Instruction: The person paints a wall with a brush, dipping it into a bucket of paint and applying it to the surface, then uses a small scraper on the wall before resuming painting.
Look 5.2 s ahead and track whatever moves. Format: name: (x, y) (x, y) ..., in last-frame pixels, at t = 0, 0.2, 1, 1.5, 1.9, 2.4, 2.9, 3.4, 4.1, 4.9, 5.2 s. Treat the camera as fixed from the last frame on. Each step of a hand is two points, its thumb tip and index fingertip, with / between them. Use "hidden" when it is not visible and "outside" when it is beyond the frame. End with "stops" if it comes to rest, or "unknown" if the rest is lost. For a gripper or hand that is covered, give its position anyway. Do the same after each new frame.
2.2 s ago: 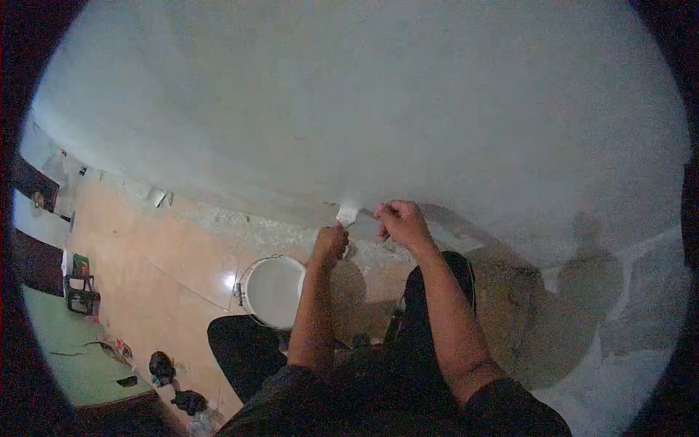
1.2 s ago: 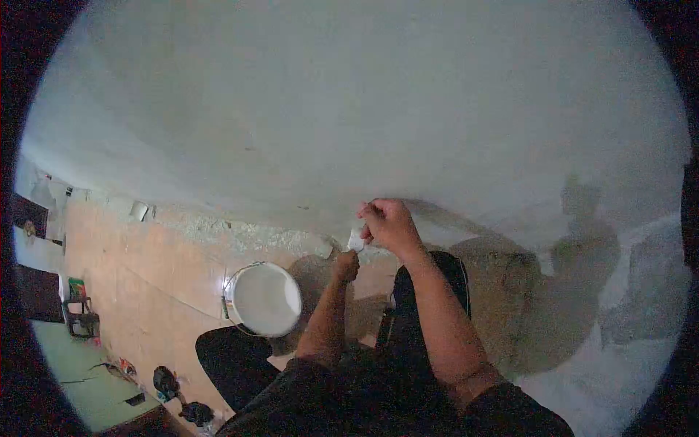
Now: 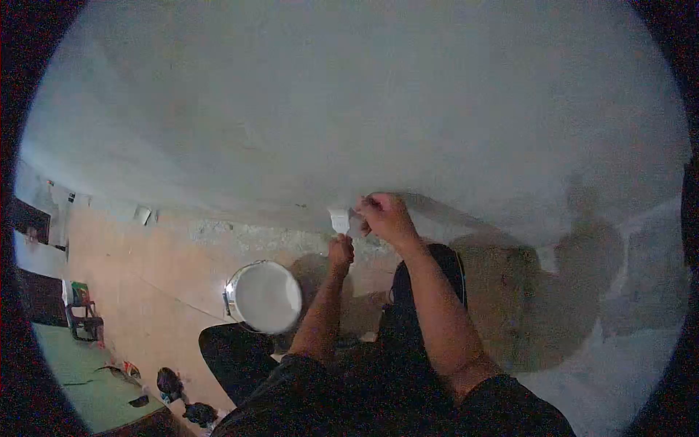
paintbrush with yellow handle: (340, 223) (353, 240) (301, 188) (345, 229) (351, 230) (340, 219) (359, 245) (328, 222) (357, 245) (306, 215) (328, 228)
left hand: (342, 230)/(349, 244) (353, 245)/(353, 252) (299, 207)/(309, 226) (344, 236)/(348, 249) (351, 244)/(347, 247) (340, 230)/(344, 245) (354, 262)/(351, 262) (333, 235)/(335, 252) (354, 248)/(353, 259) (307, 227)/(314, 241) (331, 238)/(333, 249)

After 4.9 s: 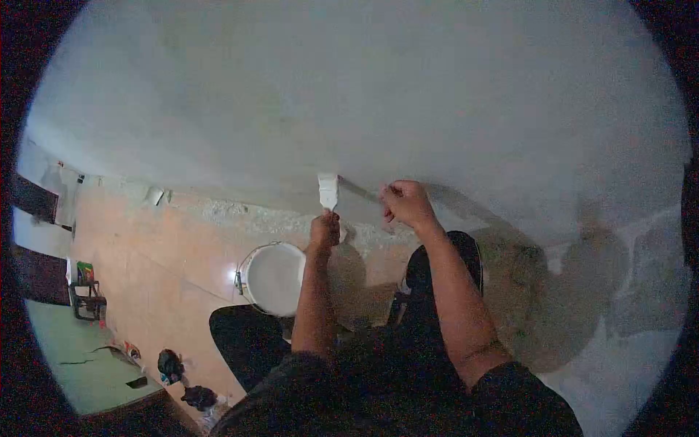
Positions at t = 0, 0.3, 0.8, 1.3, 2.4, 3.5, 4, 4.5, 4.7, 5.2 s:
paintbrush with yellow handle: (329, 194) (347, 211) (344, 205) (315, 163) (259, 67) (334, 99) (344, 92) (362, 148) (377, 98) (362, 93)
left hand: (329, 207)/(335, 220) (349, 222)/(351, 233) (341, 214)/(340, 228) (318, 183)/(329, 202) (257, 112)/(270, 134) (299, 95)/(311, 112) (336, 127)/(346, 144) (358, 168)/(362, 180) (340, 84)/(345, 92) (349, 126)/(360, 148)

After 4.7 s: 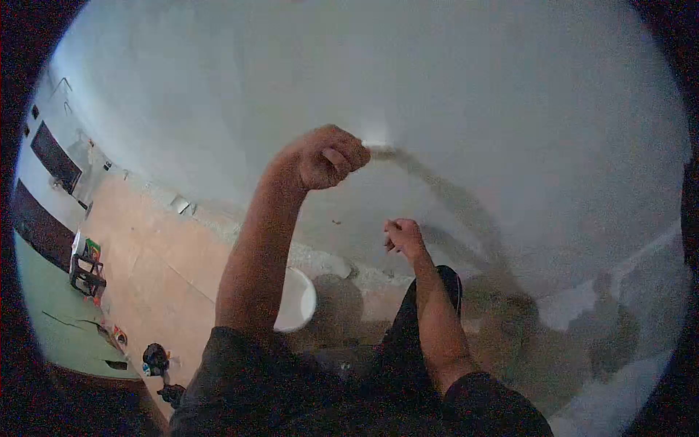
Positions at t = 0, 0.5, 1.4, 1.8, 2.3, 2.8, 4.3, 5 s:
paintbrush with yellow handle: (375, 151) (367, 147) (352, 100) (371, 180) (374, 205) (376, 222) (290, 290) hidden
left hand: (352, 139)/(354, 145) (356, 169)/(362, 185) (335, 123)/(343, 141) (368, 199)/(371, 214) (372, 215)/(376, 231) (374, 236)/(378, 247) (241, 275)/(240, 272) (244, 269)/(242, 266)
right hand: (386, 221)/(385, 231) (386, 225)/(385, 235) (384, 228)/(383, 238) (383, 234)/(383, 243) (401, 213)/(399, 224) (397, 191)/(396, 204) (299, 295)/(303, 297) (292, 293)/(297, 294)

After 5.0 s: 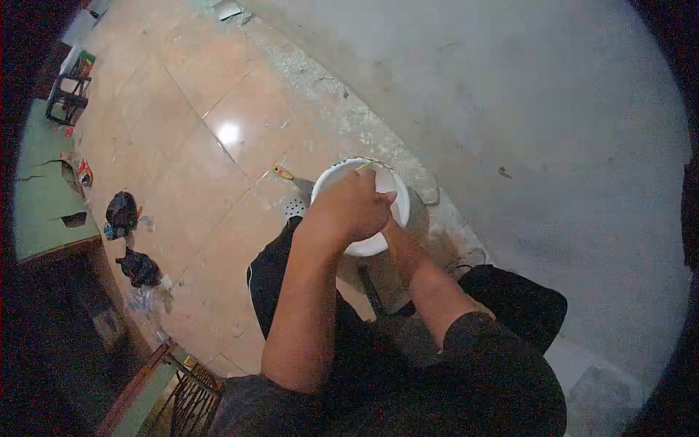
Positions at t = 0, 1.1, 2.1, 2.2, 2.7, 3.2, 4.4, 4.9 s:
paintbrush with yellow handle: hidden (380, 228) (389, 236) (388, 234) (394, 234) (525, 222) (618, 189) (542, 186)
white paint bucket: (360, 206) (364, 213) (365, 214) (366, 214) (371, 217) (380, 228) stops
left hand: (387, 196)/(367, 175) (411, 199)/(395, 187) (425, 217)/(408, 198) (427, 217)/(409, 198) (422, 161)/(415, 152) (431, 185)/(431, 175) (600, 212)/(587, 222) (526, 198)/(519, 211)
right hand: (361, 199)/(364, 201) (386, 256)/(392, 244) (399, 255)/(405, 245) (398, 258)/(403, 249) (397, 261)/(401, 259) (517, 262)/(505, 257) (596, 230)/(582, 228) (579, 223)/(565, 222)

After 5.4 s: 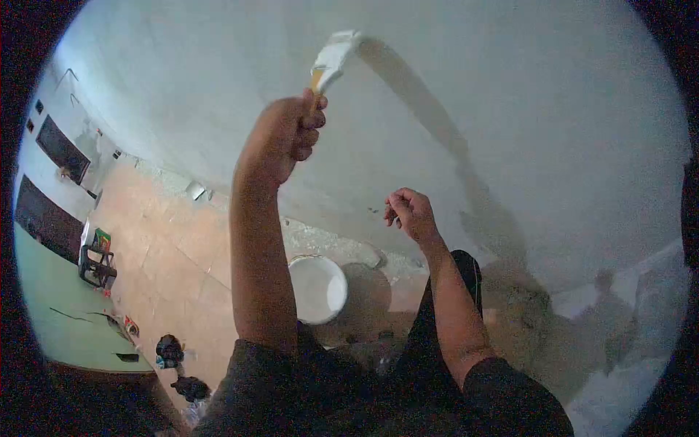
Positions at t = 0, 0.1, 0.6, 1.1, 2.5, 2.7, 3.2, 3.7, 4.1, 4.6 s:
paintbrush with yellow handle: (329, 66) (349, 93) (372, 195) (355, 120) (374, 189) (369, 140) (362, 115) (373, 209) (359, 139) (369, 203)
left hand: (312, 90)/(324, 108) (331, 120)/(341, 135) (368, 214)/(366, 224) (347, 150)/(353, 163) (369, 205)/(370, 215) (363, 158)/(359, 170) (355, 138)/(364, 152) (371, 221)/(373, 231) (347, 157)/(351, 180) (369, 216)/(375, 226)

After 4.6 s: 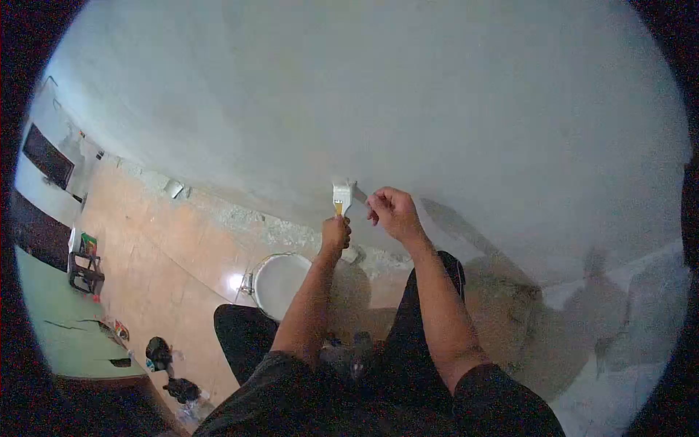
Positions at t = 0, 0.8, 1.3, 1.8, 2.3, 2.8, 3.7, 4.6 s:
paintbrush with yellow handle: (342, 199) (314, 164) (339, 202) (325, 171) (332, 152) (328, 148) (336, 166) (276, 12)
left hand: (342, 213)/(348, 223) (302, 178)/(307, 196) (337, 215)/(342, 225) (320, 184)/(324, 198) (328, 171)/(338, 187) (317, 156)/(320, 180) (333, 186)/(340, 200) (255, 53)/(271, 86)

